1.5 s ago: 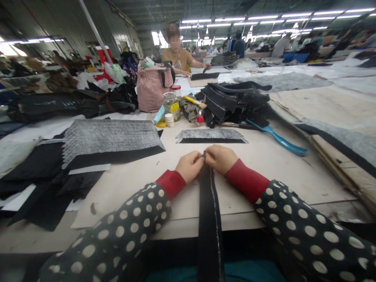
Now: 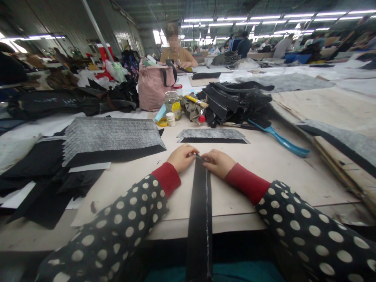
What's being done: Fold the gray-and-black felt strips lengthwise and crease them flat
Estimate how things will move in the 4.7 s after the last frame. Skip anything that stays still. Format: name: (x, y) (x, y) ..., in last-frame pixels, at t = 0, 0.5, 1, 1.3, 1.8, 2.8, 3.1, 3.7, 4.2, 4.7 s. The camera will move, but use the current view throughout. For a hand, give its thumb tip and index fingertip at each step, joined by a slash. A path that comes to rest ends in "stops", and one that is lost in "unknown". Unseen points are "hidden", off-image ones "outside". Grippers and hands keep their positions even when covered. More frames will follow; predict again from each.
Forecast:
black folded felt strip: (200, 219) (201, 216) (196, 215) (203, 214) (206, 170) hidden hidden hidden hidden hidden
gray-and-black felt strip: (213, 136) (213, 136) (213, 136) (213, 136) (213, 136) (213, 136) (213, 138) (207, 142) (202, 142) (69, 85)
left hand: (195, 156)/(199, 154) (194, 157)/(198, 158) (190, 156)/(196, 158) (199, 154)/(202, 156) (175, 135)/(175, 137) (220, 146)/(221, 144) (233, 148)/(230, 145) (229, 142)/(228, 144) (226, 137)/(225, 140) (42, 78)/(46, 80)
right hand: (205, 164)/(200, 159) (204, 165)/(200, 159) (201, 168)/(200, 160) (203, 166)/(200, 152) (210, 170)/(204, 167) (252, 122)/(247, 121) (253, 122)/(249, 120) (257, 116)/(249, 119) (233, 144)/(231, 145) (230, 144)/(230, 146)

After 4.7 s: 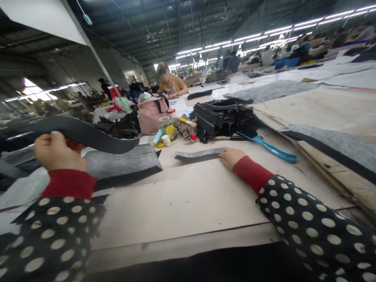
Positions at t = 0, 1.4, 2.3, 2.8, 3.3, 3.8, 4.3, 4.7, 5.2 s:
gray-and-black felt strip: (82, 132) (174, 195) (174, 195) (174, 195) (187, 192) (198, 197) stops
black felt strip with gray edge: (120, 165) (122, 166) (120, 167) (125, 182) (133, 206) (148, 251) (202, 199) (205, 196) (205, 196)
left hand: (65, 133)/(67, 133) (154, 172)/(157, 171) (142, 167)/(143, 166) unknown
right hand: (220, 158)/(221, 160) (183, 166)/(182, 167) (151, 177)/(154, 176) (150, 178)/(155, 178) (186, 202)/(187, 200) (194, 240)/(199, 248) (245, 195)/(247, 196) (241, 187)/(249, 188) (240, 187)/(247, 189)

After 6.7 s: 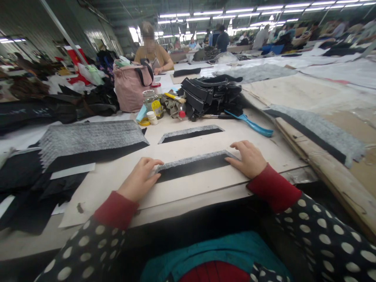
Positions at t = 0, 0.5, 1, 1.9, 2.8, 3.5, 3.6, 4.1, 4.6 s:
gray-and-black felt strip: (193, 160) (191, 161) (199, 157) (194, 159) (188, 159) (189, 157) (189, 157) (185, 159) (185, 159)
black felt strip with gray edge: (193, 167) (193, 168) (199, 164) (191, 164) (189, 164) (188, 164) (187, 164) (186, 164) (221, 157)
left hand: (159, 174)/(163, 166) (152, 168)/(159, 168) (179, 179)/(187, 175) (225, 163)/(232, 161) (221, 158)/(226, 155) (224, 156)/(227, 154) (224, 156)/(226, 155) (223, 157)/(219, 147) (219, 152)/(217, 151)
right hand: (227, 158)/(229, 150) (227, 159)/(220, 154) (231, 170)/(225, 160) (234, 157)/(231, 155) (234, 159)/(227, 155) (237, 162)/(229, 158) (238, 163)/(231, 160) (237, 154)/(232, 155) (228, 151)/(230, 152)

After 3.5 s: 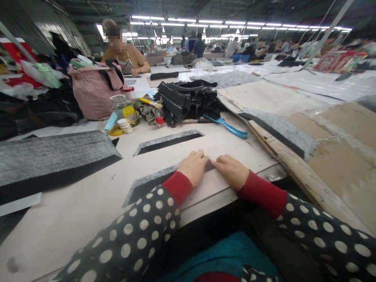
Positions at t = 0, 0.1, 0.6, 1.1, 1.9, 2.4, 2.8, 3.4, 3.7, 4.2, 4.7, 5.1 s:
black felt strip with gray edge: (169, 175) (169, 176) (167, 176) (203, 164) (207, 164) (199, 164) (200, 163) (190, 166) (187, 167) (183, 168) stops
left hand: (206, 164)/(209, 161) (206, 163)/(208, 161) (205, 164)/(201, 154) (201, 159)/(199, 158) (201, 159)/(204, 159) (193, 160)/(198, 155) (193, 160)/(199, 157) (184, 161)/(191, 158) (178, 163)/(185, 160) (172, 165)/(178, 160) (165, 167)/(173, 166) (168, 171)/(173, 167)
right hand: (219, 167)/(211, 164) (220, 169)/(213, 166) (218, 159)/(214, 161) (209, 158)/(212, 158) (215, 157)/(208, 158) (211, 160)/(212, 158) (215, 160)/(201, 155) (199, 162)/(204, 161) (200, 163)/(189, 160) (187, 165)/(190, 163) (184, 167)/(177, 168) (192, 167)/(190, 166)

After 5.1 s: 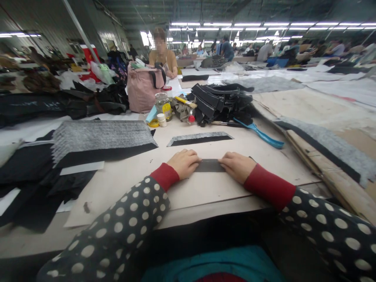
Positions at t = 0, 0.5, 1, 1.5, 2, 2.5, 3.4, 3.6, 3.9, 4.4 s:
black felt strip with gray edge: (211, 165) (219, 180) (216, 200) (219, 197) (217, 198) (218, 199) (218, 203) stops
left hand: (198, 165)/(202, 163) (191, 165)/(194, 147) (195, 162)/(194, 152) (185, 157)/(189, 156) (184, 157)/(188, 157) (182, 158)/(186, 161) (191, 160)/(196, 157) (192, 159)/(197, 158) (193, 160)/(196, 161) (196, 162)/(196, 161)
right hand: (221, 166)/(218, 165) (231, 185)/(227, 184) (198, 170)/(197, 166) (198, 159)/(193, 156) (198, 156)/(192, 156) (196, 158)/(192, 161) (202, 156)/(198, 156) (204, 157)/(198, 158) (203, 159)/(200, 163) (204, 172)/(207, 162)

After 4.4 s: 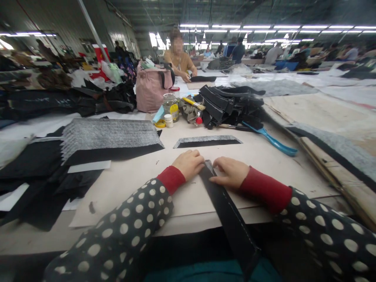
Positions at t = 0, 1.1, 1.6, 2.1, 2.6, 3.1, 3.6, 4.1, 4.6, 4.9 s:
black felt strip with gray edge: (227, 211) (246, 168) (247, 168) (250, 169) (249, 167) (213, 136) hidden hidden hidden hidden
gray-and-black felt strip: (208, 141) (208, 141) (208, 141) (208, 141) (208, 141) (204, 141) (200, 141) (213, 157) (216, 162) (215, 166)
left hand: (204, 165)/(203, 164) (201, 158)/(205, 153) (204, 160)/(204, 159) (204, 161)/(205, 156) (204, 154)/(204, 157) (177, 133)/(177, 132) (189, 149)/(191, 147) (188, 158)/(187, 160) (153, 150)/(156, 152) (155, 150)/(158, 151)
right hand: (212, 176)/(215, 165) (212, 161)/(207, 157) (211, 161)/(208, 162) (210, 163)/(214, 159) (210, 156)/(210, 160) (239, 134)/(235, 138) (217, 131)/(215, 133) (214, 163)/(214, 165) (216, 169)/(216, 172) (214, 172)/(212, 174)

